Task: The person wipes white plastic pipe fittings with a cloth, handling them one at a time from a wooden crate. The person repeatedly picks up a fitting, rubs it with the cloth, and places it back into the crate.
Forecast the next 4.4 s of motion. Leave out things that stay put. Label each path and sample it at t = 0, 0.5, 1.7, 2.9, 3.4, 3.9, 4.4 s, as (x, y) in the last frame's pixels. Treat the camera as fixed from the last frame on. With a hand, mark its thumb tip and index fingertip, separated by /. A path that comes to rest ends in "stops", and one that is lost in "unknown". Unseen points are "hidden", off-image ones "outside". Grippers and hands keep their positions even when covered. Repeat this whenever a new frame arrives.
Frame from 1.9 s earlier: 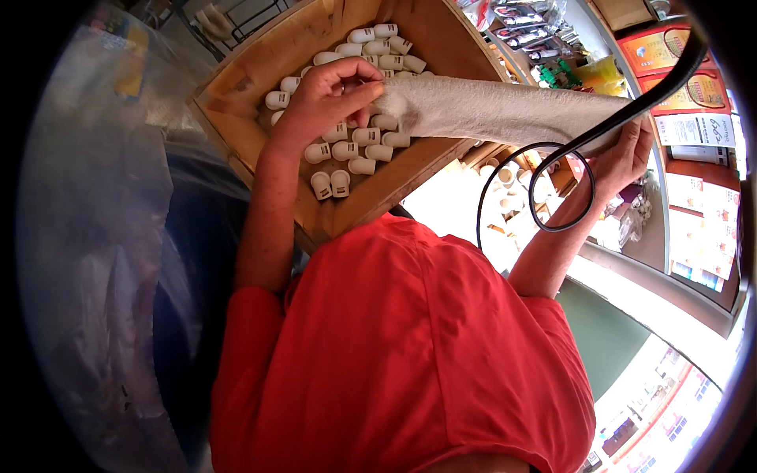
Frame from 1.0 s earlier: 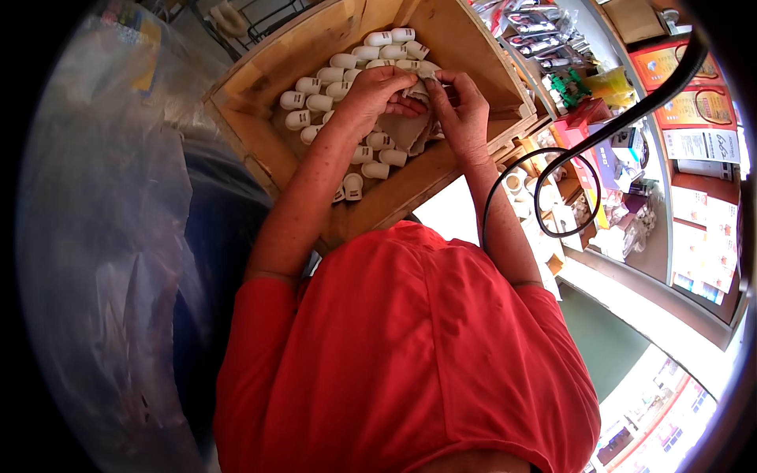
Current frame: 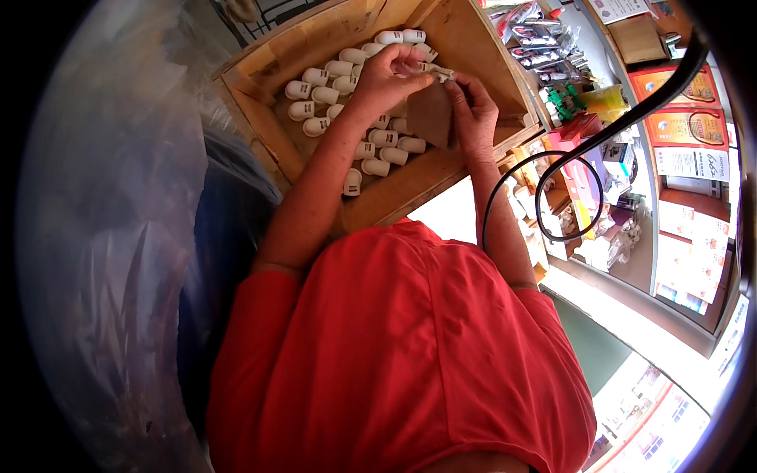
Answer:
beige wiping cloth: (432, 104) (419, 99) (439, 86) (422, 111) (488, 82) (485, 82) (481, 81)
left hand: (430, 79)/(428, 62) (428, 75)/(420, 69) (419, 58)/(421, 58) (412, 84)/(425, 93) (426, 110)/(420, 97) (447, 131)/(426, 107) (400, 108)/(393, 96)
right hand: (448, 87)/(451, 78) (428, 100)/(442, 75) (467, 75)/(461, 69) (445, 85)/(439, 72) (507, 77)/(505, 73) (504, 79)/(500, 73) (497, 76)/(495, 75)

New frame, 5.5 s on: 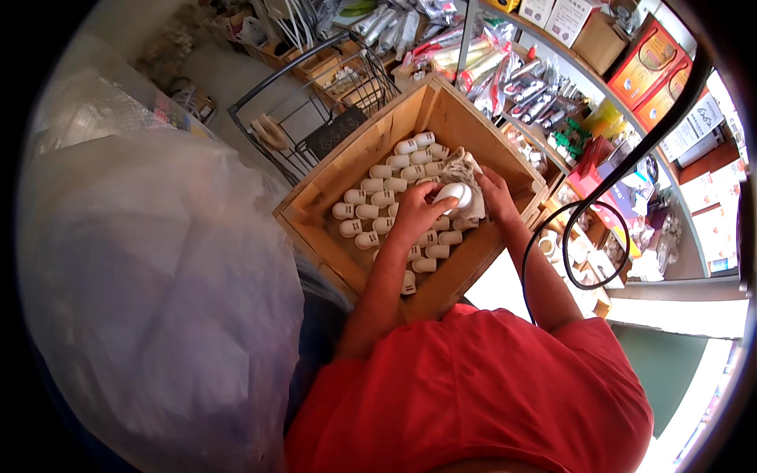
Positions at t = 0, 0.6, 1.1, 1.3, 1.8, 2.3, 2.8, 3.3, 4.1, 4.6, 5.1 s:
beige wiping cloth: (466, 180) (458, 183) (452, 180) (447, 180) (445, 182) (473, 172) (474, 171) (482, 165) (462, 182) (468, 179) (457, 168)
white plastic elbow pipe fitting: (453, 197) (431, 180) (432, 189) (428, 188) (427, 195) (457, 182) (455, 187) (465, 182) (459, 200) (450, 174) (440, 182)
left hand: (455, 201)/(451, 194) (423, 179)/(432, 175) (427, 182)/(432, 174) (423, 183)/(427, 177) (425, 191)/(423, 187) (453, 189)/(449, 182) (453, 183)/(455, 182) (462, 189)/(455, 176) (457, 207)/(451, 192) (441, 178)/(448, 177) (430, 175)/(440, 174)
right hand: (475, 172)/(466, 172) (470, 178)/(461, 170) (460, 180)/(456, 176) (453, 180)/(449, 174) (451, 182)/(447, 178) (474, 168)/(471, 163) (483, 171)/(478, 159) (489, 161)/(482, 153) (471, 172)/(457, 174) (473, 167)/(462, 166) (463, 181)/(466, 169)

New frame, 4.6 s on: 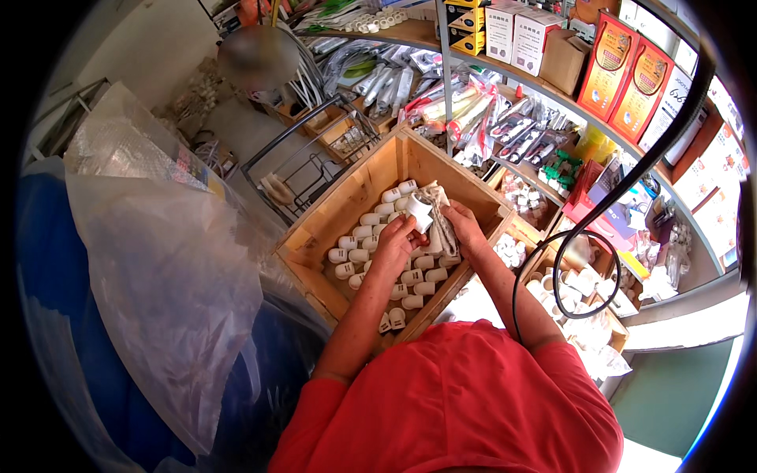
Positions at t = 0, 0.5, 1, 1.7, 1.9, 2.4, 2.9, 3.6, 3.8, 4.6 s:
beige wiping cloth: (439, 218) (422, 207) (420, 212) (449, 201) (434, 197) (410, 211) (442, 200) (432, 209) (436, 209) (402, 218)
left hand: (409, 218)/(417, 217) (401, 217)/(411, 215) (426, 229)/(422, 217) (406, 218)/(412, 211) (421, 227)/(423, 221) (402, 216)/(412, 210) (399, 211)/(407, 201) (423, 225)/(416, 202) (419, 221)/(410, 199) (411, 218)/(406, 205)
right hand: (442, 206)/(433, 207) (429, 218)/(431, 207) (431, 221)/(434, 207) (461, 192)/(447, 186) (446, 197)/(436, 191) (434, 228)/(425, 215) (453, 195)/(447, 188) (433, 215)/(438, 198) (435, 206)/(438, 196) (417, 230)/(410, 208)

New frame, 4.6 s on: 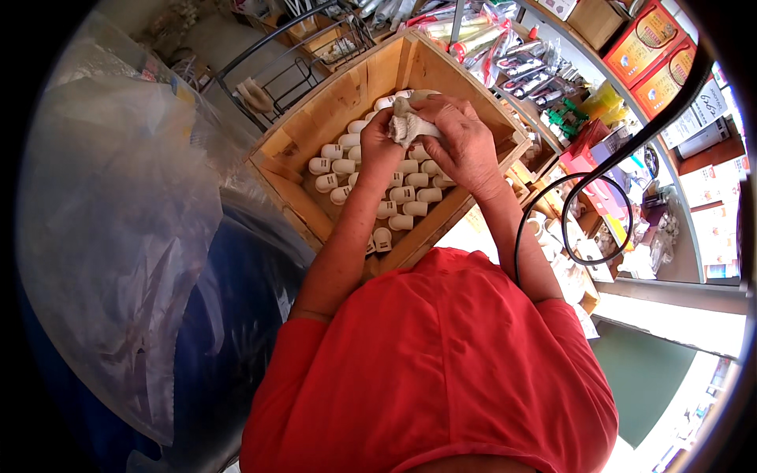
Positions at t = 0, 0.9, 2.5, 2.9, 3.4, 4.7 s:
beige wiping cloth: (410, 122) (458, 107) (463, 140) (458, 144) (449, 130) (449, 123)
left hand: (415, 127)/(411, 112) (414, 123)/(426, 115) (437, 133)/(430, 104) (440, 134)/(434, 101) (426, 124)/(410, 100) (407, 116)/(419, 113)
right hand: (427, 139)/(423, 111) (468, 94)/(455, 86) (465, 117)/(452, 111) (454, 129)/(452, 121) (453, 135)/(460, 120) (448, 120)/(447, 110)

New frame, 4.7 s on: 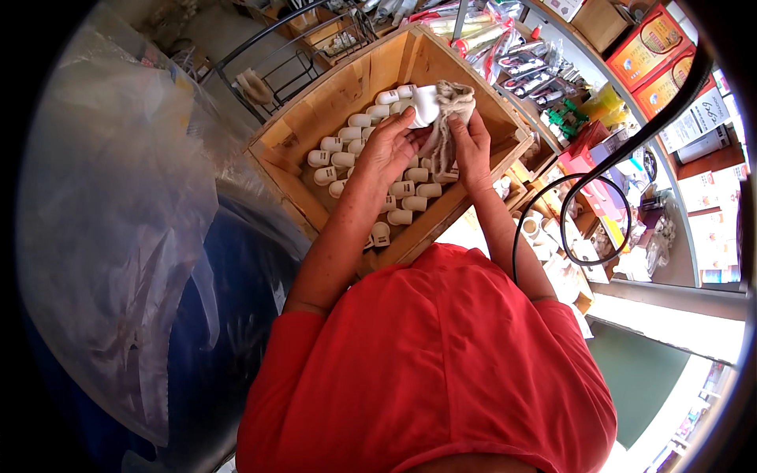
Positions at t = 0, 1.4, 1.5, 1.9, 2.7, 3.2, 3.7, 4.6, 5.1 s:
beige wiping cloth: (451, 118) (455, 129) (461, 125) (436, 121) (452, 116) (474, 123) (451, 116) (471, 126) (480, 116)
white plastic elbow pipe fitting: (423, 106) (429, 113) (439, 124) (415, 124) (419, 115) (433, 116) (423, 118) (443, 121) (418, 102)
left hand: (409, 110)/(421, 107) (414, 115)/(424, 108) (428, 125)/(433, 113) (428, 132)/(423, 114) (431, 131)/(420, 98) (430, 127)/(420, 97) (436, 133)/(424, 100) (446, 140)/(437, 104) (411, 108)/(403, 99)
right hand: (450, 116)/(449, 105) (460, 121)/(451, 114) (472, 114)/(457, 110) (452, 136)/(451, 117) (457, 119)/(453, 108) (483, 108)/(476, 99) (452, 120)/(456, 108) (473, 112)/(465, 103) (490, 102)/(481, 90)

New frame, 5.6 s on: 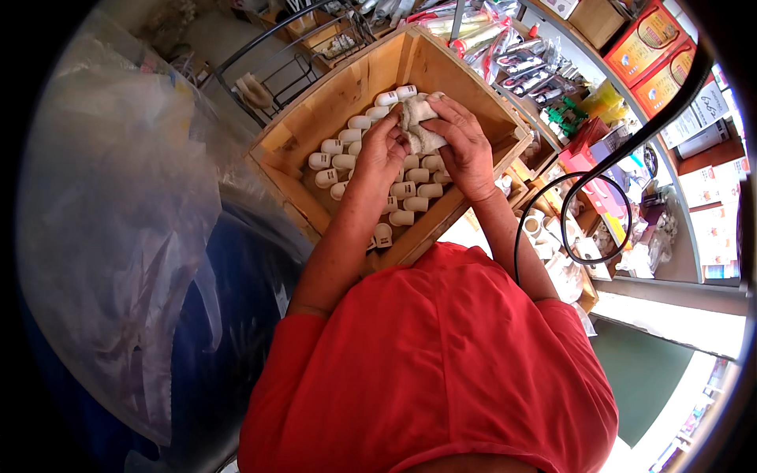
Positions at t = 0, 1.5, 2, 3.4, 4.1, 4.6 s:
beige wiping cloth: (422, 122) (455, 97) (441, 131) (426, 125) (428, 125) (440, 88)
white plastic elbow pipe fitting: hidden (429, 114) (406, 88) (396, 86) (397, 89) (420, 110)
left hand: (390, 106)/(403, 104) (422, 116)/(428, 105) (385, 97)/(398, 95) (376, 97)/(394, 92) (377, 99)/(395, 98) (395, 105)/(420, 101)
right hand: (444, 141)/(433, 121) (456, 111)/(460, 90) (454, 146)/(450, 123) (444, 146)/(437, 121) (446, 147)/(442, 121) (449, 109)/(444, 96)

